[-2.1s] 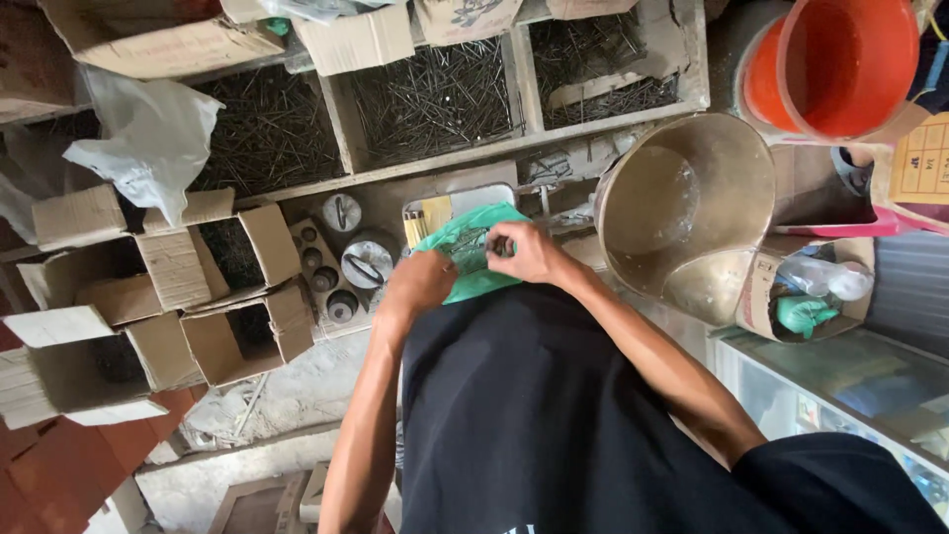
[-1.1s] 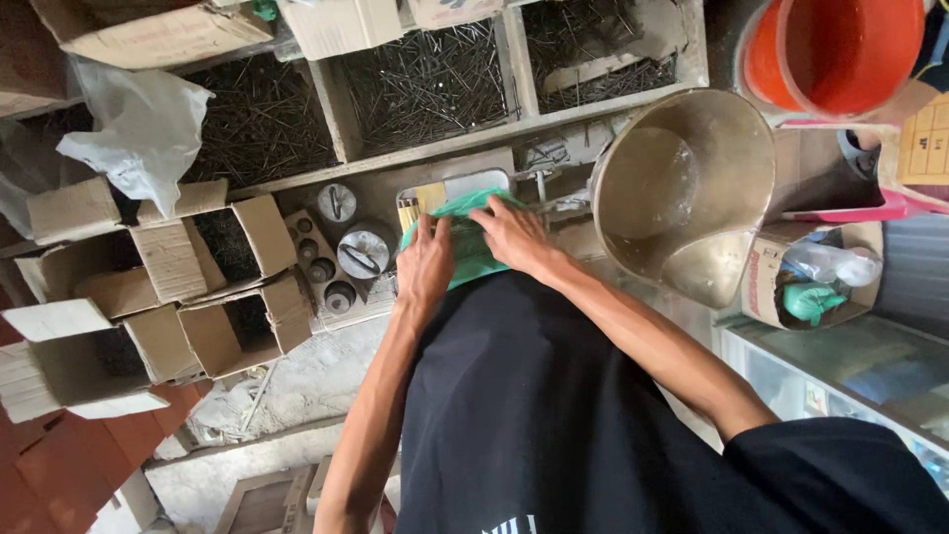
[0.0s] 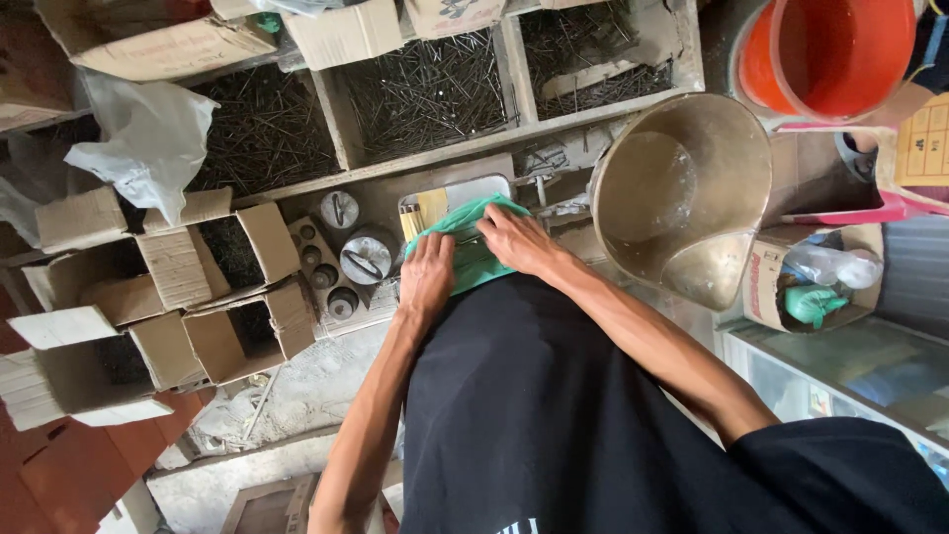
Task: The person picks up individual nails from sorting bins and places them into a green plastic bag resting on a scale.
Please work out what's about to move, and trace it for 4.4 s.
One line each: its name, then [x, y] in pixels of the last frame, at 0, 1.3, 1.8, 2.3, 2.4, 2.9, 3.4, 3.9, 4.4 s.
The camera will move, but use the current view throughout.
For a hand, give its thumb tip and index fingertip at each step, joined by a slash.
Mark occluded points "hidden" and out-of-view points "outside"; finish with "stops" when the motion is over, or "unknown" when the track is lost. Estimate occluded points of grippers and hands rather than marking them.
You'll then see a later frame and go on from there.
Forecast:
left hand: [447, 250]/[447, 249] [450, 266]/[440, 250] [447, 258]/[448, 249] [441, 212]/[427, 206] [437, 210]/[419, 197] [457, 273]/[461, 263] stops
right hand: [486, 238]/[482, 230] [480, 230]/[479, 210] [490, 263]/[472, 241] [487, 277]/[470, 245] [488, 280]/[472, 248] [495, 264]/[480, 250] [497, 265]/[477, 250] [495, 265]/[480, 254] [491, 259]/[485, 259]

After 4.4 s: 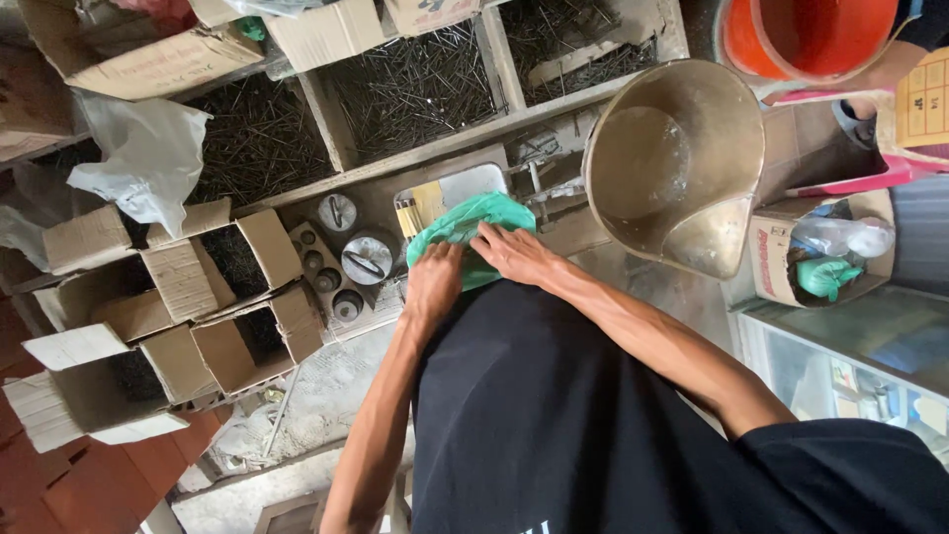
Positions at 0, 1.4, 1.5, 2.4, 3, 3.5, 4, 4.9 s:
left hand: [455, 259]/[458, 258] [468, 287]/[455, 259] [464, 287]/[453, 262] [467, 267]/[451, 221] [463, 250]/[453, 218] [459, 254]/[439, 211] [444, 218]/[454, 206] [446, 214]/[441, 206]
right hand: [488, 246]/[482, 247] [477, 247]/[479, 237] [479, 252]/[478, 240] [483, 247]/[488, 243] [482, 220]/[482, 213] [482, 221]/[485, 219] [494, 237]/[494, 229] [484, 220]/[485, 218]

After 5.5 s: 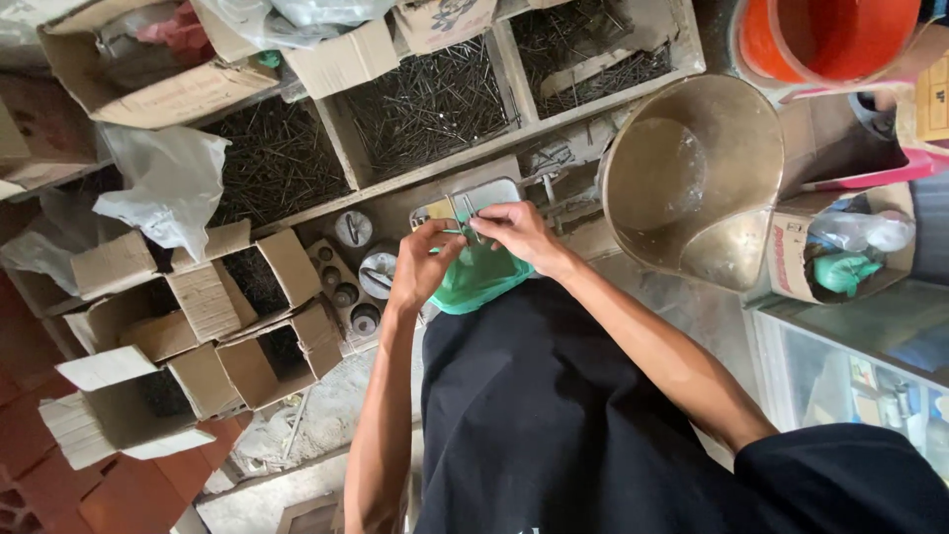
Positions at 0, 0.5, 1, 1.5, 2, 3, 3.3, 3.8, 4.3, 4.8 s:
single steel nail: [452, 211] [462, 199] [455, 191] [427, 153] hidden hidden hidden hidden hidden hidden
single steel nail: [470, 209] [472, 193] [465, 185] [436, 150] hidden hidden hidden hidden hidden hidden
left hand: [466, 242]/[458, 228] [470, 227]/[469, 226] [468, 217]/[471, 216] [451, 178]/[454, 180] [398, 141]/[381, 127] [425, 124]/[379, 85] [434, 126]/[388, 94] [437, 126]/[391, 84] [435, 120]/[417, 89] [436, 127]/[421, 97]
right hand: [473, 224]/[470, 221] [466, 206]/[460, 204] [462, 200]/[457, 197] [437, 170]/[433, 166] [457, 114]/[471, 93] [433, 117]/[438, 72] [442, 118]/[436, 87] [441, 121]/[432, 78] [438, 130]/[441, 88] [442, 130]/[433, 89]

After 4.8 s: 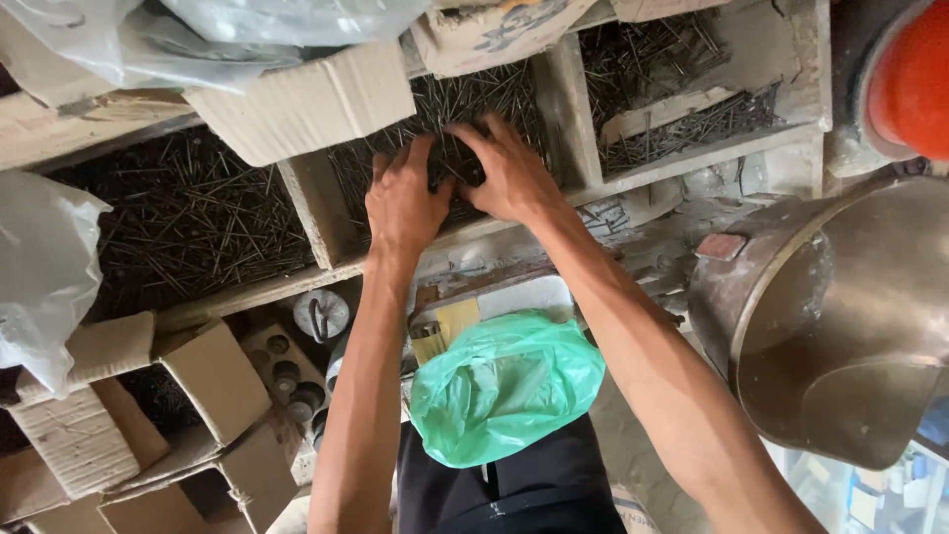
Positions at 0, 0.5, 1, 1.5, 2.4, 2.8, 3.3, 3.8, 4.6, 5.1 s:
handful of nails: hidden hidden hidden [454, 174] [491, 139] [516, 295] [513, 406] [533, 421] hidden hidden
handful of nails: hidden hidden hidden hidden [378, 193] [382, 182] [385, 180] [465, 388] [510, 401] hidden
left hand: [449, 184]/[431, 139] [448, 187]/[435, 145] [447, 188]/[437, 148] [445, 193]/[437, 158] [379, 181]/[363, 163] [391, 179]/[393, 179] [392, 182]/[392, 195] [467, 417]/[460, 418] [499, 434]/[496, 405] [538, 466]/[526, 455]
right hand: [459, 193]/[450, 130] [463, 193]/[451, 141] [467, 185]/[451, 143] [457, 196]/[441, 155] [506, 128]/[492, 108] [548, 299]/[537, 262] [527, 417]/[514, 395] [561, 388]/[535, 356] [545, 401]/[538, 367] [574, 415]/[553, 392]

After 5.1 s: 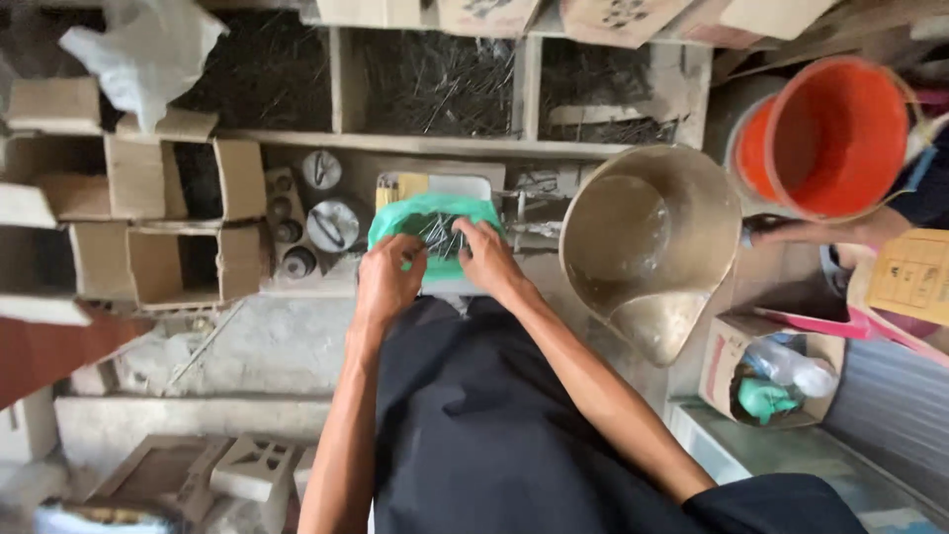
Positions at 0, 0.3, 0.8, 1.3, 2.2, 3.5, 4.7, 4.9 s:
left hand: [426, 256]/[421, 250] [416, 240]/[412, 237] [415, 250]/[419, 230] [404, 250]/[410, 241] [407, 224]/[411, 207] [426, 229]/[425, 203] [417, 243]/[421, 232] [412, 235]/[416, 225]
right hand: [462, 254]/[453, 230] [456, 254]/[449, 231] [463, 252]/[464, 240] [445, 211]/[451, 229] [440, 216]/[429, 186] [449, 232]/[450, 235] [445, 237]/[443, 222] [444, 239]/[443, 220]

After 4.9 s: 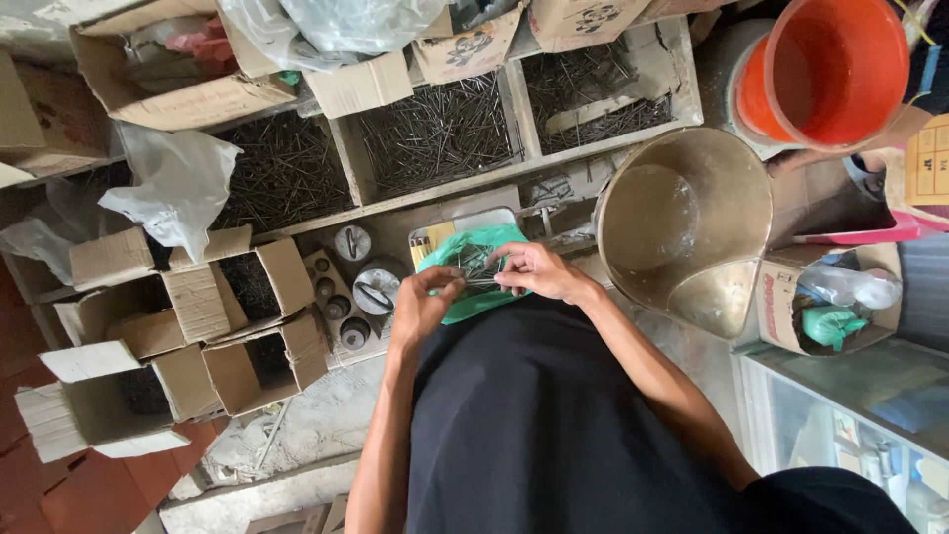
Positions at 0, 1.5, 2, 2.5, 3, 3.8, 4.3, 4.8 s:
left hand: [463, 285]/[463, 273] [475, 284]/[473, 275] [452, 251]/[438, 235] [466, 280]/[453, 284] [448, 286]/[448, 291] [458, 289]/[450, 280] [463, 286]/[457, 275] [466, 281]/[462, 276]
right hand: [494, 280]/[487, 261] [494, 285]/[483, 277] [491, 268]/[486, 255] [484, 263]/[491, 257] [488, 277]/[495, 271] [490, 274]/[486, 253] [496, 286]/[485, 258] [490, 282]/[489, 270]

